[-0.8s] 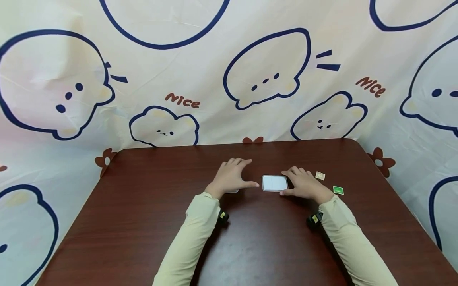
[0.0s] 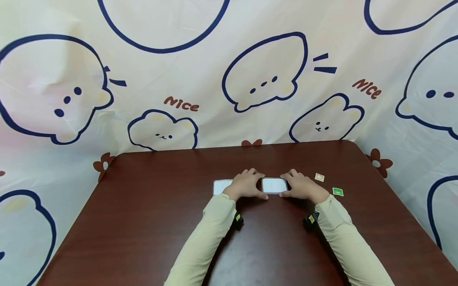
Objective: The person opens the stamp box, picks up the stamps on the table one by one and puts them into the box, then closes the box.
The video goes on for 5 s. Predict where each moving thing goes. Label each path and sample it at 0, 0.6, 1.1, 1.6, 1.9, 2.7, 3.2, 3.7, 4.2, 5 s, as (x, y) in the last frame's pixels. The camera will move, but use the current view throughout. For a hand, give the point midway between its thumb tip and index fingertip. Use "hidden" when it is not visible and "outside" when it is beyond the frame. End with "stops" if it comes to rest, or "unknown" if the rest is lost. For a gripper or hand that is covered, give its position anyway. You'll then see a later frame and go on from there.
clear plastic box lid: (274, 186) (274, 185) (275, 186) (275, 185) (275, 186) (274, 187) (275, 187) (275, 186) (274, 184) (279, 202)
right hand: (275, 185) (275, 185) (275, 186) (276, 185) (276, 185) (275, 187) (276, 187) (276, 187) (277, 184) (281, 203)

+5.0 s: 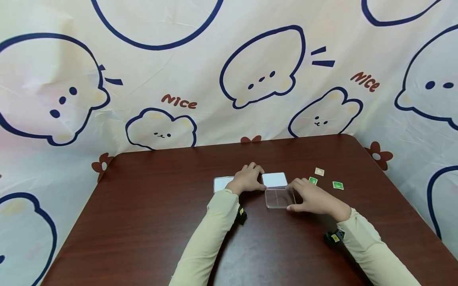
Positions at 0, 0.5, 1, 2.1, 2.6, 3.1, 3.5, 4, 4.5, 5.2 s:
clear plastic box lid: (280, 198) (282, 210) (282, 213) (278, 215) stops
left hand: (262, 180) (262, 180) (259, 178) (211, 180) (207, 183) (208, 186) (211, 187) stops
right hand: (282, 198) (284, 210) (283, 208) (243, 185) (234, 183) stops

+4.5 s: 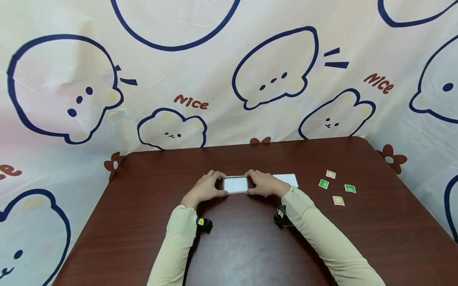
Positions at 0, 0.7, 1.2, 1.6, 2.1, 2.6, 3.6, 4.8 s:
clear plastic box lid: (235, 184) (238, 185) (243, 200) (240, 214) (238, 221) (240, 222) (246, 225) (246, 225)
left hand: (223, 186) (223, 187) (222, 186) (223, 186) (223, 186) (223, 186) (225, 177) (270, 174)
right hand: (241, 184) (244, 185) (248, 199) (246, 214) (244, 221) (246, 220) (273, 205) (334, 196)

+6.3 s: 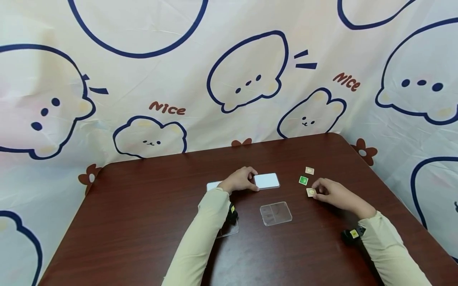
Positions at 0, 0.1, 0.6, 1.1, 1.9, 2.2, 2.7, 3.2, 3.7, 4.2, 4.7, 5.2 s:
beige stamp: (311, 192) (308, 190) (286, 181) (269, 181) (260, 182) stops
beige stamp: (309, 171) (309, 171) (309, 171) (309, 171) (309, 171) (309, 171) (309, 171) (309, 171) (308, 171) (308, 172) (296, 173) (280, 177)
right hand: (309, 193) (306, 191) (284, 182) (265, 181) (258, 182) (263, 178) (293, 166) (306, 169) (306, 172) (304, 173) (293, 173) (277, 178)

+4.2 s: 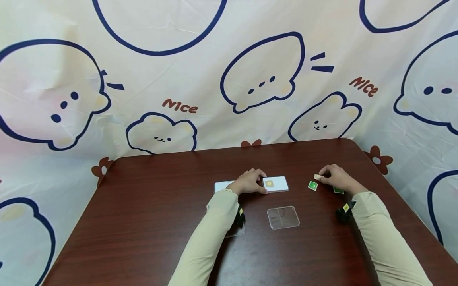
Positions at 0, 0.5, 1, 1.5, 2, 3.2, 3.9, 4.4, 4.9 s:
beige stamp: (318, 177) (306, 177) (290, 181) (283, 182) stops
right hand: (314, 177) (302, 177) (286, 181) (279, 182) (278, 183) (281, 206) (283, 218) stops

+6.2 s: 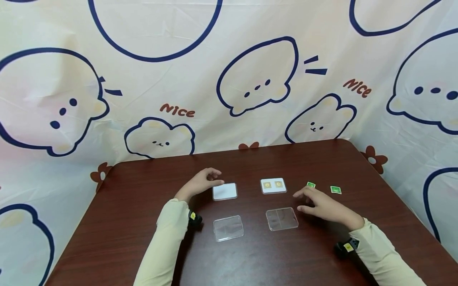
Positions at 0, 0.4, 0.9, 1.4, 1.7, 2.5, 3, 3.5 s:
green stamp: (311, 185) (311, 185) (310, 187) (309, 188) (308, 188) (287, 181) (250, 180) (232, 184)
left hand: (218, 179) (211, 185) (211, 190) stops
right hand: (292, 203) (302, 190) (307, 187) (306, 189) (305, 189) (284, 182) (249, 180) (229, 185)

